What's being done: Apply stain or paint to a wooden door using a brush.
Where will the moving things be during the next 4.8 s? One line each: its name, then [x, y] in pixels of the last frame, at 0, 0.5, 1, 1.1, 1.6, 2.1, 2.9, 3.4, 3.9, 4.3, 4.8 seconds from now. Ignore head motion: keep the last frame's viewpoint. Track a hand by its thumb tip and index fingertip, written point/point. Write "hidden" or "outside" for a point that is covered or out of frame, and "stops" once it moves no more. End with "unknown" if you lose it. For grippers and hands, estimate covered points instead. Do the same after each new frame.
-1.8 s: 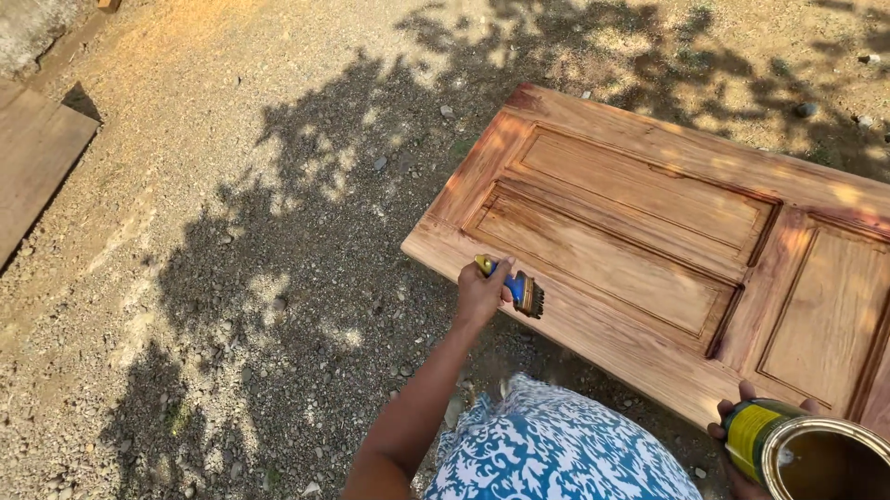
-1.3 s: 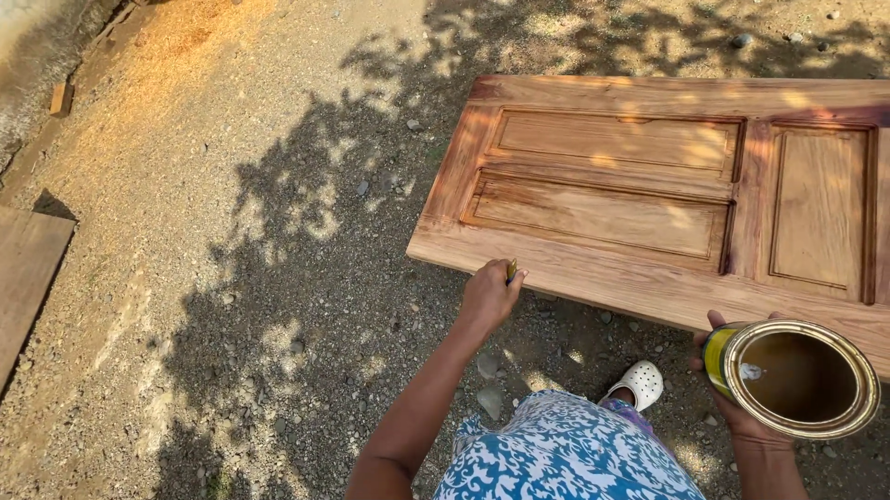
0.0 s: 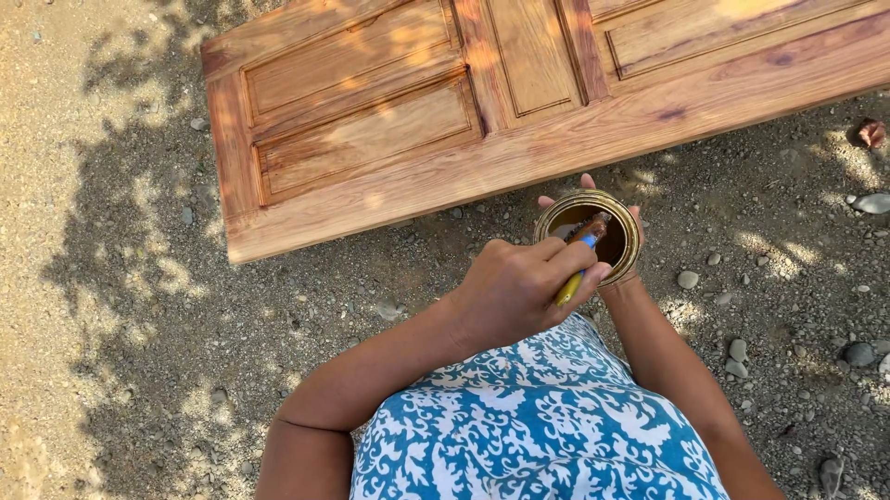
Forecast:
blue and yellow paintbrush: [584, 247] [624, 222] [615, 214] [616, 211] [619, 211] [619, 211] [609, 215] [536, 213] [398, 173] [259, 190] [302, 200]
green and yellow stain can: [590, 237] [604, 229] [604, 226] [604, 226] [602, 223] [603, 221] [638, 216] [607, 212] [526, 196] [473, 185] [450, 159]
left hand: [600, 277]/[584, 269] [640, 257]/[627, 243] [638, 237]/[620, 226] [641, 238]/[619, 228] [642, 236]/[618, 233] [641, 230]/[623, 221] [599, 195]/[599, 206] [513, 197]/[522, 210] [350, 173]/[368, 177] [230, 193]/[242, 197] [290, 200]/[297, 202]
right hand: [640, 202]/[582, 176] [667, 188]/[600, 161] [663, 182]/[594, 159] [663, 181]/[595, 160] [660, 181]/[593, 162] [655, 179]/[588, 162] [634, 187]/[600, 165] [583, 174]/[550, 194] [510, 171]/[481, 175] [468, 156]/[430, 167] [445, 142]/[435, 132]

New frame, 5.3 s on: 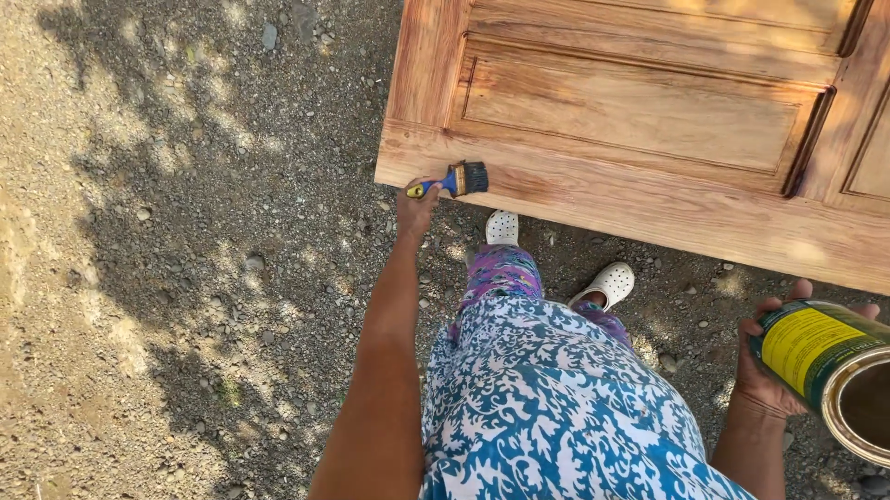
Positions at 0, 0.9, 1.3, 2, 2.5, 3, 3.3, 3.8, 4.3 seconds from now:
blue and yellow paintbrush: [449, 182] [493, 160] [411, 139] [364, 130] [496, 154] [492, 185] [432, 185] [498, 202] [350, 166]
green and yellow stain can: [834, 369] [791, 381] [780, 370] [778, 364] [775, 364] [770, 364] [768, 351] [762, 345] [764, 341]
left hand: [441, 184]/[438, 178] [493, 157]/[491, 154] [422, 143]/[415, 136] [374, 129]/[373, 125] [496, 162]/[494, 155] [501, 200]/[499, 196] [429, 191]/[429, 187] [502, 217]/[502, 210] [357, 168]/[355, 162]
right hand: [872, 366]/[858, 329] [818, 390]/[802, 349] [813, 372]/[797, 336] [816, 351]/[807, 319] [812, 351]/[803, 320] [797, 354]/[784, 327] [795, 347]/[769, 313] [795, 343]/[772, 308] [805, 318]/[789, 287]

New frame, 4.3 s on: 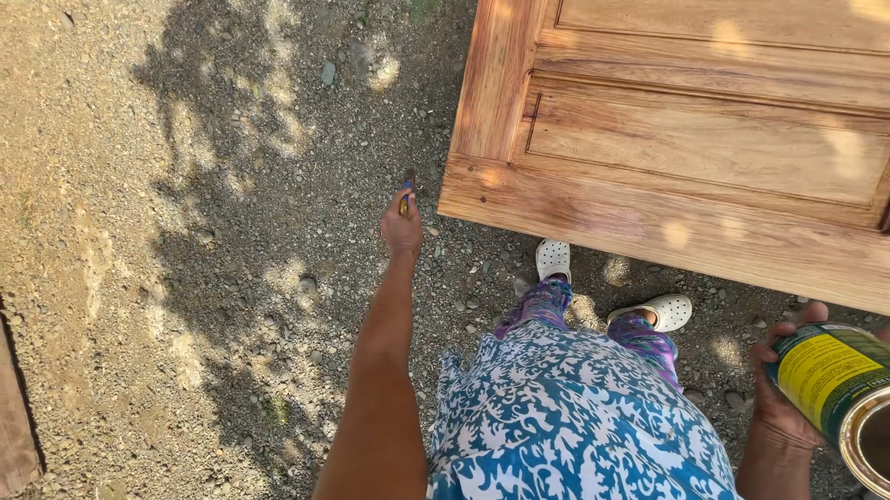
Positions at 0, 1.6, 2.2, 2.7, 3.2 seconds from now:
blue and yellow paintbrush: [406, 193] [431, 173] [494, 200] [556, 222] [478, 203]
green and yellow stain can: [843, 390] [817, 276] [837, 294] [855, 310] outside
left hand: [412, 195]/[411, 189] [441, 176]/[438, 170] [495, 201]/[494, 197] [576, 228]/[571, 219] [479, 206]/[478, 203]
right hand: outside/[871, 334] [856, 248]/[848, 227] unknown

